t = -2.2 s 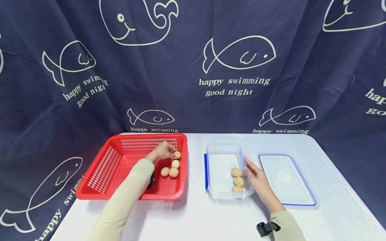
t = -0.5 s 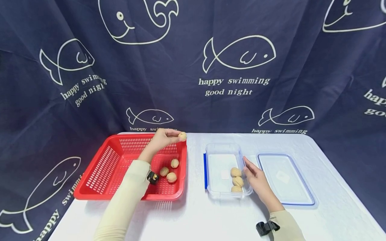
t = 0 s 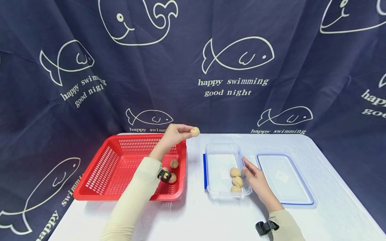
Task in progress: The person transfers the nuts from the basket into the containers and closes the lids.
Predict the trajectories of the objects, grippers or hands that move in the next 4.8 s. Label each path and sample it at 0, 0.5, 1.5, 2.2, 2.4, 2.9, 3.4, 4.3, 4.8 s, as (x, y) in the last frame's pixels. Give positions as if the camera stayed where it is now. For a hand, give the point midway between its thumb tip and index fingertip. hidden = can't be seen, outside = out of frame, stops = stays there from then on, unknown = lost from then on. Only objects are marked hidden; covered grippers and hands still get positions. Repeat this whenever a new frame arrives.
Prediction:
tan walnut: (195, 132) (210, 132) (230, 135) (233, 150) (233, 154) (235, 160) (235, 165) stops
left hand: (197, 133) (212, 133) (233, 136) (236, 150) (236, 155) (236, 159) (235, 153) (211, 134) (179, 146)

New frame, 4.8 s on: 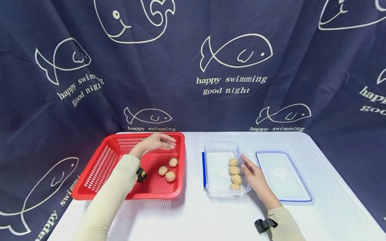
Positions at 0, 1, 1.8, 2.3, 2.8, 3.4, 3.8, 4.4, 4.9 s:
tan walnut: (173, 162) (174, 164) (173, 150) (184, 134) (207, 126) (225, 131) (234, 139) (233, 151) (232, 154)
left hand: (177, 145) (178, 166) (175, 151) (188, 134) (209, 125) (228, 130) (237, 139) (234, 150) (233, 151)

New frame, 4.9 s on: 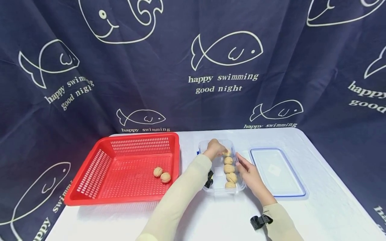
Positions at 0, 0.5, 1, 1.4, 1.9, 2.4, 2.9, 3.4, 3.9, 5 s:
tan walnut: (157, 172) (157, 172) (157, 172) (157, 172) (157, 172) (157, 172) (157, 173) (156, 174) (155, 173) (158, 152)
left hand: (227, 149) (225, 143) (215, 131) (188, 134) (165, 151) (159, 166) (161, 172) (160, 173) (160, 173) (161, 152)

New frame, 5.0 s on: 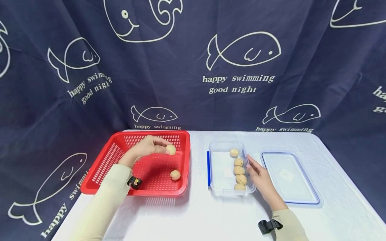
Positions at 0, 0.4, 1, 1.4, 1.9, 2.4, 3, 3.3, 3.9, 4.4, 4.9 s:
tan walnut: (171, 149) (176, 144) (196, 143) (210, 148) (232, 180) stops
left hand: (173, 150) (179, 143) (197, 143) (213, 148) (232, 163) (234, 165) (218, 150) (203, 143) (183, 150) (179, 167) (179, 174)

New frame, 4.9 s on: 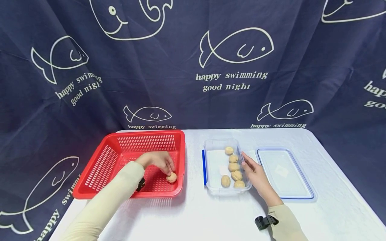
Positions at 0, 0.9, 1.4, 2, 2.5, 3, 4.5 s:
tan walnut: (171, 177) (172, 179) (170, 168) (179, 156) (195, 152) (217, 150) (225, 161)
left hand: (175, 175) (175, 181) (174, 170) (182, 157) (198, 153) (221, 151) (231, 162)

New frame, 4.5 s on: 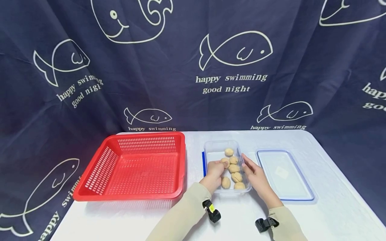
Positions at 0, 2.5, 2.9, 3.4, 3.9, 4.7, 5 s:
clear plastic lid with blue rim: (284, 175) (283, 176) (285, 174) (284, 163) (263, 142) (230, 135) (227, 134)
left hand: (231, 164) (281, 195) (282, 192) (280, 181) (257, 163) (216, 148) (212, 147)

